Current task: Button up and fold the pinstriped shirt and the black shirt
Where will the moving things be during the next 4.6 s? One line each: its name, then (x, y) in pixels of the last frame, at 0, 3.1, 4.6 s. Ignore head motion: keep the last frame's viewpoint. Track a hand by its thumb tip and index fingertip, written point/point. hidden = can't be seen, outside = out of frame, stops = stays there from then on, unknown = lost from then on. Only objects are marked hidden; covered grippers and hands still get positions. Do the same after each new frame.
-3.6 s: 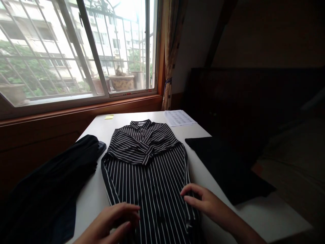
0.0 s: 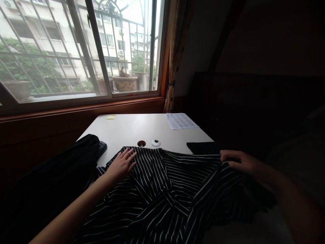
black pinstriped shirt: (170, 193) (175, 194) (168, 175)
right hand: (226, 159)/(227, 166) (218, 172)/(215, 171) (199, 136)/(198, 133)

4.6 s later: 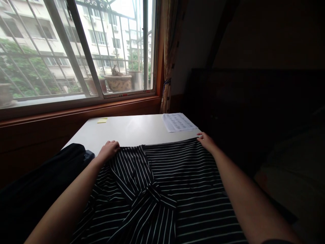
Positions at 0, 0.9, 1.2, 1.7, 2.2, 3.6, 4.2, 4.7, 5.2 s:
black pinstriped shirt: (165, 186) (172, 196) (172, 200) (172, 200) (172, 203) (171, 204) (172, 207) (172, 204) (172, 203)
left hand: (119, 148)/(119, 149) (119, 188)/(123, 176) (118, 196)/(123, 180) (117, 198)/(123, 182) (114, 200)/(121, 184) stops
right hand: (198, 138)/(197, 136) (216, 160)/(216, 162) (207, 157)/(210, 160) (211, 155)/(214, 160) (228, 185)/(231, 186) (227, 182)/(226, 178) (225, 167)/(227, 169) (223, 175)/(227, 174) (221, 170)/(222, 169)

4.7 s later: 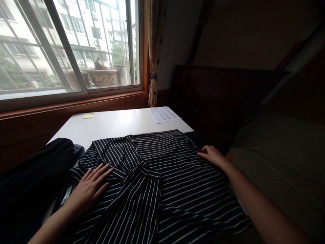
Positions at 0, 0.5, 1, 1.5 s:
black pinstriped shirt: (159, 178) (159, 178) (159, 176) (154, 172)
right hand: (198, 153)/(202, 152) (197, 149)/(198, 149) (194, 142)/(195, 138) (177, 131)/(180, 133)

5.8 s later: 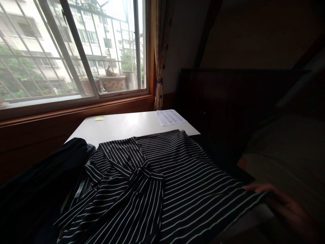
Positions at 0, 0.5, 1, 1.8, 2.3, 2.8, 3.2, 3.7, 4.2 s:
black pinstriped shirt: (160, 178) (156, 182) (152, 185) (150, 177) (146, 178) (146, 178) (146, 178) (146, 178) (144, 188)

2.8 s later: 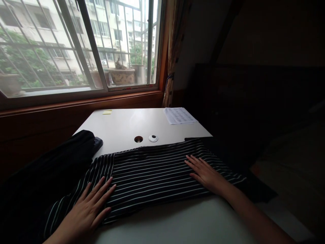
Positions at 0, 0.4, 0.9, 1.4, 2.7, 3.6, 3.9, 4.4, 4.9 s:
black pinstriped shirt: (152, 178) (152, 178) (152, 178) (149, 187) (151, 184) (157, 186) (156, 187) stops
left hand: (109, 208)/(115, 187) (135, 194)/(140, 178) (126, 203)/(130, 185) (118, 228)/(127, 207) (136, 186)/(139, 170) (146, 233)/(155, 204) (120, 236)/(128, 207) (110, 217)/(112, 192) (100, 204)/(98, 184)
right hand: (191, 175)/(185, 161) (152, 187)/(148, 169) (187, 170)/(185, 157) (185, 160)/(181, 148) (217, 164)/(220, 163) (239, 163)/(240, 168) (237, 163)/(241, 171) (183, 164)/(179, 151) (160, 171)/(158, 157)

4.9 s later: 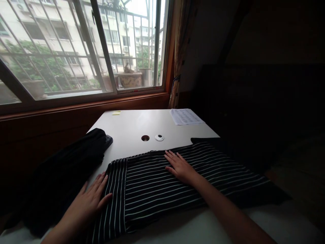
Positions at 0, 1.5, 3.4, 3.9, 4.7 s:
left hand: (111, 194)/(109, 176) (118, 163)/(120, 161) (116, 162)/(120, 160) (116, 162)/(119, 161) (117, 161)/(119, 157)
right hand: (166, 168)/(164, 155) (169, 166)/(165, 156) (203, 143)/(207, 145) (204, 143)/(205, 142) (205, 139)/(203, 134)

